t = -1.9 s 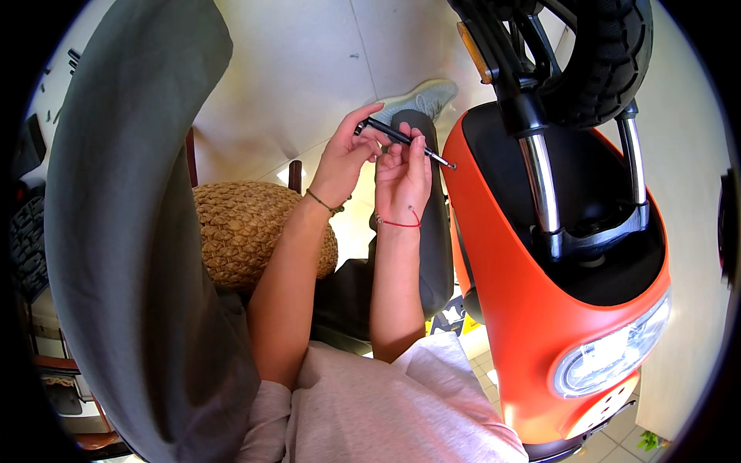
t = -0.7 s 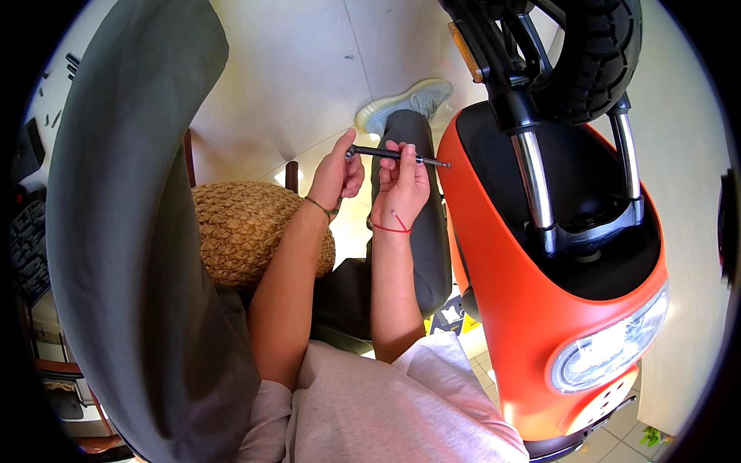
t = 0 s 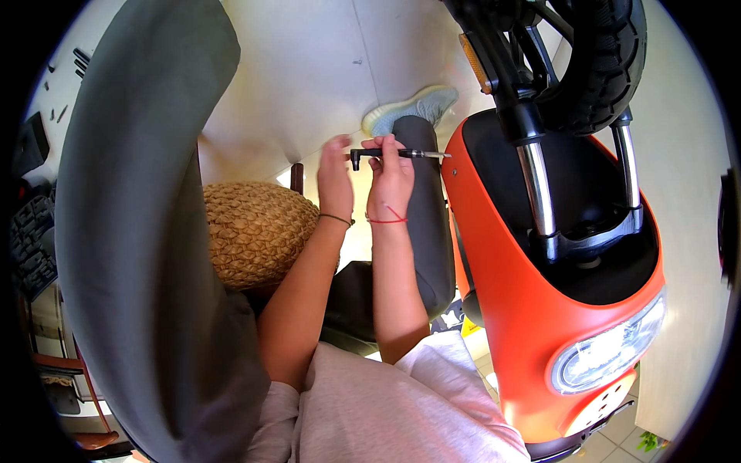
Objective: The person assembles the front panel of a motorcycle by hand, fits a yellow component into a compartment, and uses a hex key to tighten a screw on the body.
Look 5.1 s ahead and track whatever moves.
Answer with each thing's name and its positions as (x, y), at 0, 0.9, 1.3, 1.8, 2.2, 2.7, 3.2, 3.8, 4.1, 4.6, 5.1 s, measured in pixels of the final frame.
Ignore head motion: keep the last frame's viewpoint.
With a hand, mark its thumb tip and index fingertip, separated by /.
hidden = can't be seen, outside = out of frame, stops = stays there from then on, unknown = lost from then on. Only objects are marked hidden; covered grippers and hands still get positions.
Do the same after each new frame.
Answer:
black L-shaped hex driver: (396, 153) (369, 60) (426, 203) hidden (707, 312) (667, 207) (638, 250) (577, 194) (562, 204) (594, 162) (569, 121)
left hand: (335, 148)/(345, 144) (343, 157)/(344, 152) (405, 180)/(424, 180) (413, 253)/(416, 227) (395, 330)/(398, 312) (423, 290)/(415, 269) (428, 327)/(437, 298) (606, 196)/(576, 141) (585, 200)/(562, 125) (580, 194)/(569, 132) (586, 198)/(573, 138)
right hand: (388, 139)/(377, 139) (351, 63)/(351, 68) (406, 200)/(414, 194) unknown

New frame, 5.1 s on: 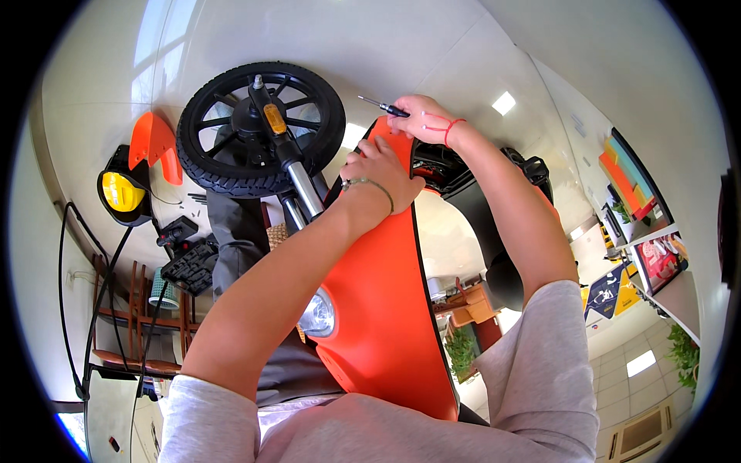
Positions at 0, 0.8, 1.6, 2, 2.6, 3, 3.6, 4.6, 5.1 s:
black L-shaped hex driver: (395, 111) (396, 114) (400, 115) (398, 117) (398, 115) (416, 70) (408, 78) (414, 82) (395, 84)
right hand: (390, 120)/(394, 123) (389, 124)/(393, 122) (391, 123)/(398, 121) (389, 126)/(403, 124) (390, 127)/(403, 124) (422, 86)/(408, 74) (387, 97)/(387, 91) (402, 85)/(405, 82) (385, 93)/(397, 90)

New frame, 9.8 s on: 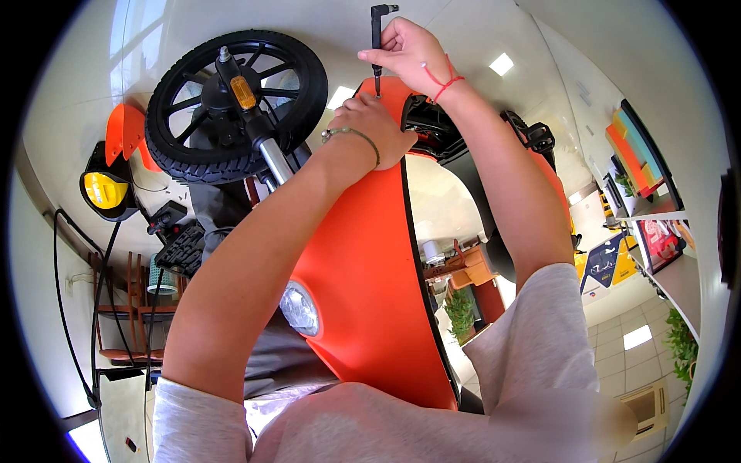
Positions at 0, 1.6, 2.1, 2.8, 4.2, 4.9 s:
black L-shaped hex driver: (376, 43) (403, 37) (248, 278) (202, 427) (267, 364) (282, 318)
left hand: (407, 136)/(359, 106) (213, 253)/(219, 243) (218, 289)/(225, 279) (389, 382)/(388, 373) (230, 285)/(232, 280) (213, 246)/(215, 243)
right hand: (365, 52)/(373, 38) (396, 8)/(402, 6) (139, 148)/(184, 146) (211, 425)/(210, 421) (258, 361)/(268, 363) (274, 317)/(287, 328)

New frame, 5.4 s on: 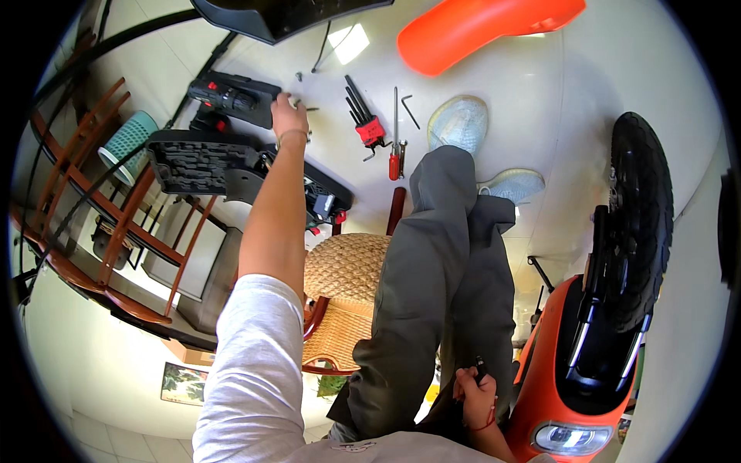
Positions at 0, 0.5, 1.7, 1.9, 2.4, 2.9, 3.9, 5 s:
black L-shaped hex driver: (480, 370) (500, 363) (501, 376) (502, 378) (495, 408) hidden hidden hidden
black plastic front basket: (289, 16) (289, 16) (301, 8) (300, 6) (274, 32) outside outside outside
small metal bolt: (299, 76) (299, 76) (313, 67) (334, 44) hidden hidden hidden hidden
left hand: (300, 104)/(291, 97) (293, 85)/(293, 88) (306, 42)/(310, 64) (316, 10)/(333, 33) (291, 50)/(294, 75) outside unknown
right hand: (461, 371)/(467, 391) (478, 361)/(482, 379) (480, 373)/(483, 394) (481, 374)/(483, 395) (474, 405)/(470, 420) outside outside unknown

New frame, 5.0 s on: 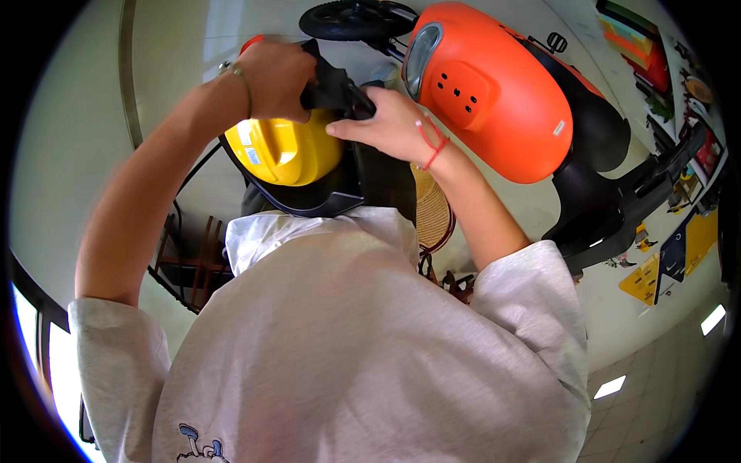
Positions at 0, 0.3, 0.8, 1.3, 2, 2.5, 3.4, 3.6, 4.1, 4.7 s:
black L-shaped hex driver: hidden (417, 123) (416, 125) (437, 114) (446, 107) (443, 105) (419, 119) (422, 113) (387, 172) hidden
black plastic front basket: (330, 156) (344, 150) (357, 135) (339, 129) (344, 132) (346, 131) (346, 147) (353, 146) (348, 155) (330, 153)
yellow helmet: (284, 148) (302, 148) (315, 149) (301, 139) (303, 135) (305, 130) (312, 122) (317, 121) (317, 119) (316, 112)
left hand: (294, 111)/(303, 83) (300, 114)/(315, 85) (298, 116)/(318, 81) (299, 97)/(301, 73) (305, 90)/(304, 68) (314, 84)/(307, 62) (356, 80)/(324, 53) (364, 78)/(335, 49) (373, 75)/(354, 47) (392, 74)/(368, 39)
right hand: (343, 125)/(358, 118) (401, 122)/(404, 134) (396, 123)/(398, 122) (427, 108)/(420, 110) (435, 90)/(433, 104) (437, 89)/(433, 102) (411, 109)/(417, 100) (413, 114)/(419, 100) (376, 176)/(391, 165) (370, 168)/(385, 150)

